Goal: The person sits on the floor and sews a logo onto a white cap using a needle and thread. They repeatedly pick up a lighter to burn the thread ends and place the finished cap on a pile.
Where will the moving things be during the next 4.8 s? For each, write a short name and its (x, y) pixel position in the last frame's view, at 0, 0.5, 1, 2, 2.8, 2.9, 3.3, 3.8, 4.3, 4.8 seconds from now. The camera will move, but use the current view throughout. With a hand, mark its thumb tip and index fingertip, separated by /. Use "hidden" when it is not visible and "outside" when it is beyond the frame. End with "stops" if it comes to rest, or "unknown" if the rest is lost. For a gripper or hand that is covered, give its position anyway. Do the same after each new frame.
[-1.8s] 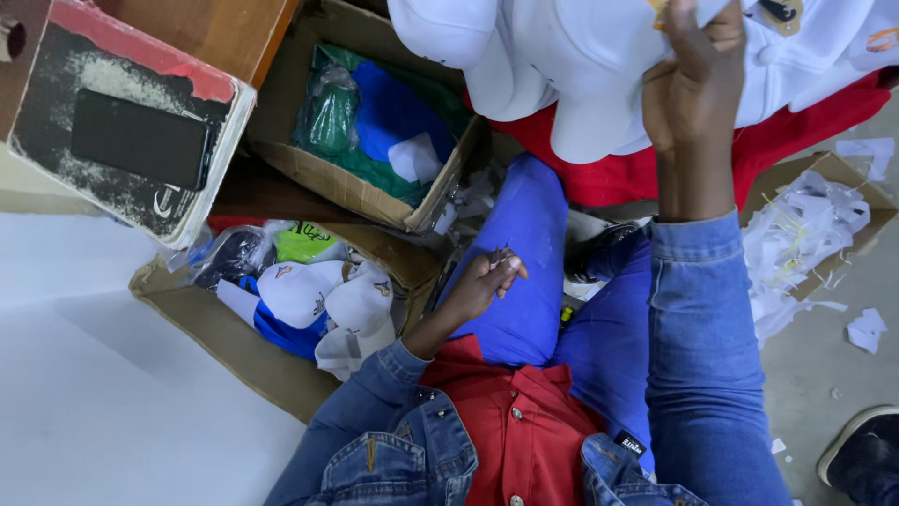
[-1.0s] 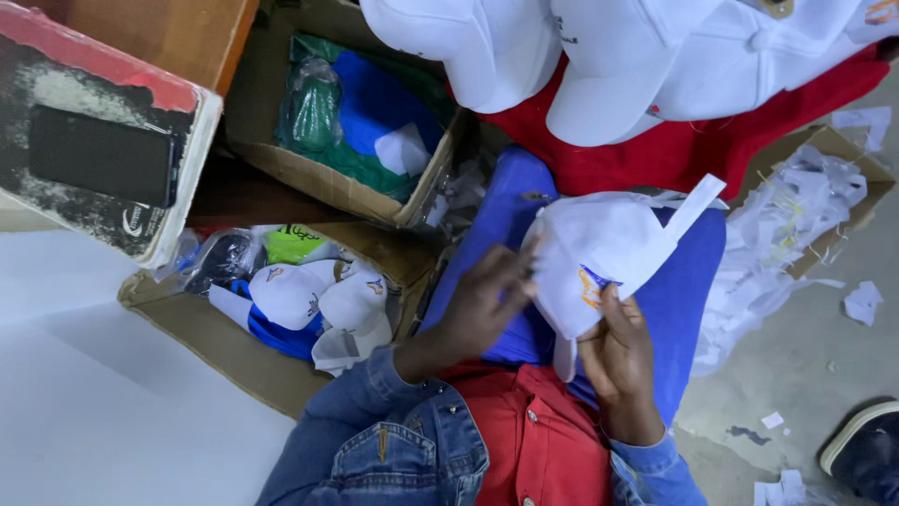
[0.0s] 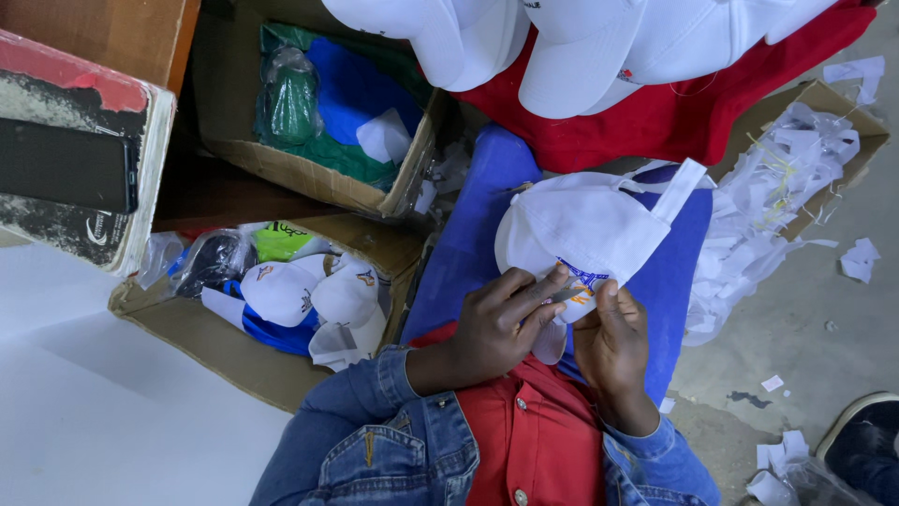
left hand: (561, 307)/(570, 274) (557, 302)/(567, 273) (558, 301)/(565, 275) (553, 298)/(566, 267) (548, 290)/(562, 273) (548, 288)/(563, 273) (544, 287)/(563, 270) (550, 303)/(566, 273) stops

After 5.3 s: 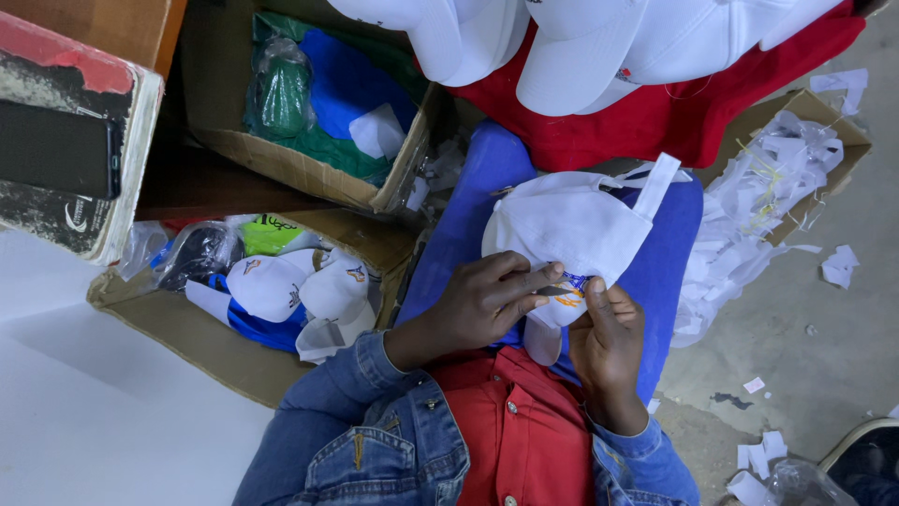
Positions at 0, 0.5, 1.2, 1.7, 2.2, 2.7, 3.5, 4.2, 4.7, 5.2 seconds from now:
pink thread snips: (544, 291) (542, 288) (546, 284) (540, 285) (539, 287) (541, 293) (544, 287) (538, 281) (535, 279) (492, 280)
left hand: (545, 298)/(563, 268) (540, 290)/(561, 272) (541, 287)/(563, 272) (541, 291)/(556, 269) (537, 295)/(554, 271) (539, 301)/(556, 275) (544, 290)/(557, 270) (545, 289)/(554, 263) (544, 292)/(551, 257) (522, 273)/(530, 228)
right hand: (596, 282)/(572, 277) (588, 281)/(573, 272) (590, 286)/(576, 279) (596, 285)/(582, 275) (594, 278)/(589, 269) (595, 277)/(586, 269) (595, 278)/(591, 267) (602, 278)/(596, 263) (617, 275)/(596, 264) (609, 276)/(592, 266)

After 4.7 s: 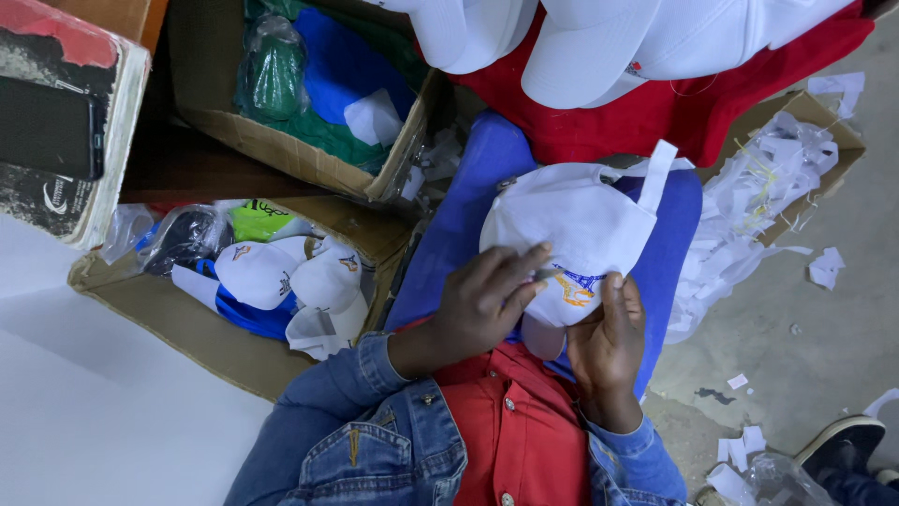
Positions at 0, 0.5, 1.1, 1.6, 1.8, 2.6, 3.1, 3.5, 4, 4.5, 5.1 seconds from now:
white cap with blue and orange logo: (567, 235) (566, 238) (571, 231) (604, 235) (641, 223) (659, 224) (672, 226) (586, 219) (561, 216) stops
pink thread snips: (537, 275) (494, 277) (558, 286) (571, 284) (647, 293) (634, 308) (637, 313) (564, 304) (545, 303) stops
yellow lighter: hidden hidden hidden hidden hidden hidden (547, 258) (537, 255) (528, 264) (538, 262) (532, 256)
left hand: (545, 290)/(554, 254) (525, 270)/(534, 224) (556, 293)/(574, 263) (580, 297)/(590, 251) (617, 306)/(646, 273) (554, 279)/(549, 279) (544, 258)/(547, 244) (538, 265)/(549, 249) (529, 241)/(528, 288) (536, 245)/(534, 279) (531, 235)/(528, 267)
right hand: (618, 274)/(597, 261) (611, 274)/(593, 263) (610, 282)/(596, 277) (645, 297)/(639, 262) (647, 293)/(661, 271) (682, 288)/(695, 268) (680, 296)/(701, 279) (593, 283)/(603, 264) (574, 279)/(578, 265) (575, 282)/(579, 268) (581, 277)/(588, 257)

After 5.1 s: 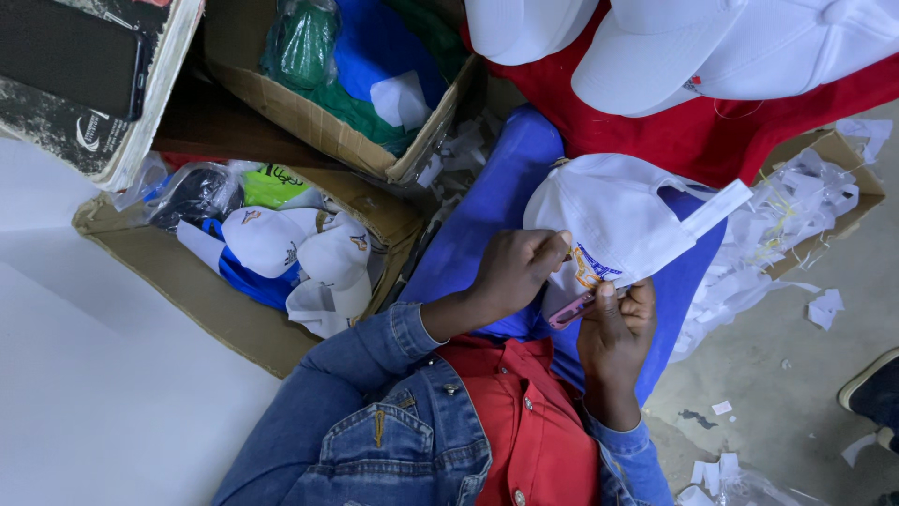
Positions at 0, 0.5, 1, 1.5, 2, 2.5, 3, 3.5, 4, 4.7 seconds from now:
white cap with blue and orange logo: (601, 226) (608, 224) (690, 223) (682, 231) (660, 227) (642, 234) (607, 218) (625, 226) (627, 225) (618, 225)
pink thread snips: (572, 309) (585, 311) (657, 301) (650, 305) (630, 310) (622, 313) (590, 287) (557, 260) (601, 281) (587, 278)
yellow lighter: (565, 257) (563, 286) hidden hidden hidden hidden hidden hidden hidden hidden
left hand: (568, 236)/(558, 268) (570, 268)/(557, 295) (564, 310)/(561, 302) (558, 300)/(559, 284) (544, 275)/(542, 258) (550, 335)/(556, 331) (608, 295)/(621, 267) (569, 258)/(578, 256) (593, 290)/(617, 264) (589, 285)/(609, 264)
right hand: (609, 284)/(618, 266) (624, 279)/(630, 258) (714, 286)/(733, 266) (704, 290)/(721, 273) (681, 287)/(695, 267) (667, 283)/(676, 263) (624, 281)/(618, 269) (645, 273)/(643, 255) (641, 278)/(640, 269) (641, 278)/(638, 270)

